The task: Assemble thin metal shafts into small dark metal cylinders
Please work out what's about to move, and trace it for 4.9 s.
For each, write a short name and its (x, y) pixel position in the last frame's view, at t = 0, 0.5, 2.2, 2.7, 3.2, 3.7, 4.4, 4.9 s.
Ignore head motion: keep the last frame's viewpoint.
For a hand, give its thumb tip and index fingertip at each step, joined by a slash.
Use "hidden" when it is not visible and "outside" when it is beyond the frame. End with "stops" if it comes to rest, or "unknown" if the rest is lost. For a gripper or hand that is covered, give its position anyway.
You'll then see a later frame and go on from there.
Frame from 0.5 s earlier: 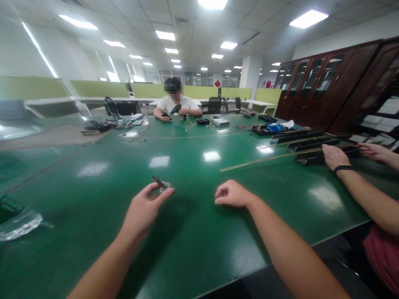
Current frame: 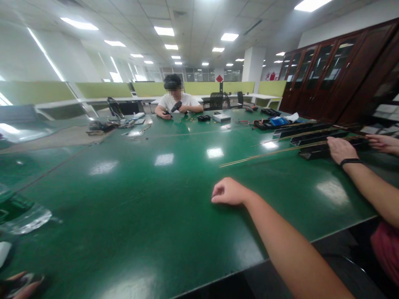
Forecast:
dark metal cylinder with shaft and silver ring: (115, 217) (16, 292) (16, 292) (78, 236) (115, 204) (189, 195) (186, 198) (191, 200)
right hand: (213, 202)/(213, 200) (210, 203)/(211, 204) (210, 212)/(208, 207) (211, 212)/(209, 207) (210, 211)/(207, 206) (210, 207)/(208, 199) (207, 205)/(206, 198) (205, 208)/(203, 198)

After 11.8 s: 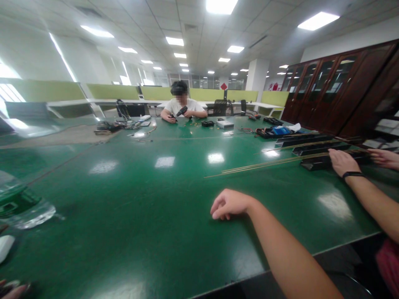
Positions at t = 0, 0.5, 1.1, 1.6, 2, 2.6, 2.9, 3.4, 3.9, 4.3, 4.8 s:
dark metal cylinder with shaft and silver ring: hidden hidden (196, 197) (196, 199) (196, 203) stops
right hand: (214, 221)/(212, 216) (213, 219)/(215, 217) (207, 216)/(209, 210) (209, 215)/(210, 209) (211, 214)/(209, 207) (210, 211)/(205, 205) (209, 211)/(205, 207) (209, 212)/(207, 207) (210, 211)/(208, 208) stops

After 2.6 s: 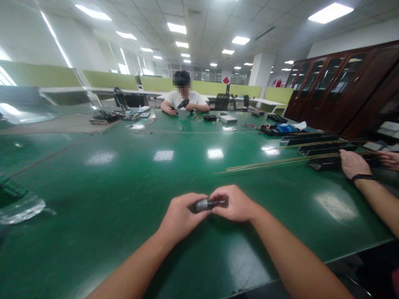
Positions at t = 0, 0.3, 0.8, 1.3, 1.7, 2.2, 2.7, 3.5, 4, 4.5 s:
dark metal cylinder with shaft and silver ring: (202, 205) (203, 206) (203, 206) (203, 206) (201, 205) (200, 204) (198, 203) (167, 194) (113, 228) outside
left hand: (209, 211)/(209, 202) (209, 212)/(210, 203) (209, 212)/(210, 203) (209, 211)/(209, 202) (207, 211)/(208, 201) (206, 208)/(207, 198) (204, 208)/(205, 196) (175, 201)/(169, 193) unknown
right hand: (215, 211)/(209, 204) (214, 211)/(209, 206) (213, 212)/(211, 207) (214, 210)/(212, 207) (214, 210)/(213, 207) (215, 209)/(215, 205) (217, 205)/(218, 202) (218, 218)/(218, 212) (218, 221)/(216, 214) (214, 208)/(217, 214)

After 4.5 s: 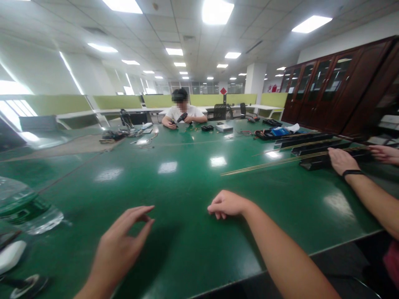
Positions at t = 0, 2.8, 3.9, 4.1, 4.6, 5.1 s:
dark metal cylinder with shaft and silver ring: (30, 287) (122, 211) (193, 211) stops
left hand: (162, 220)/(164, 208) (142, 210)/(137, 202) (203, 217)/(203, 210) stops
right hand: (209, 211)/(212, 217) (211, 219)/(209, 214) (209, 218)/(209, 212) (210, 216)/(208, 210) (210, 214)/(206, 209) (208, 215)/(205, 210)

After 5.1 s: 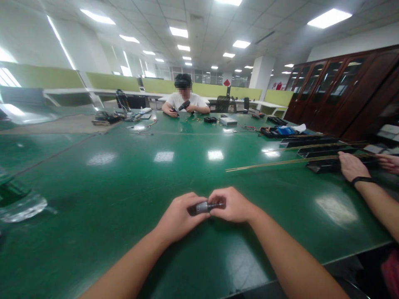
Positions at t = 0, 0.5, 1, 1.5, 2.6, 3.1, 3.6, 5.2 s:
dark metal cylinder with shaft and silver ring: (202, 208) (202, 207) (200, 206) (199, 204) (156, 183) (109, 216) (10, 284) (10, 284)
left hand: (208, 214)/(210, 206) (208, 213)/(210, 206) (206, 212)/(208, 202) (204, 210)/(206, 199) (165, 186)/(163, 182) unknown
right hand: (213, 213)/(209, 207) (212, 213)/(209, 208) (213, 211)/(213, 207) (215, 209)/(216, 205) (222, 224)/(222, 216) (220, 225)/(221, 218) (218, 213)/(221, 218) (220, 224)/(215, 215)

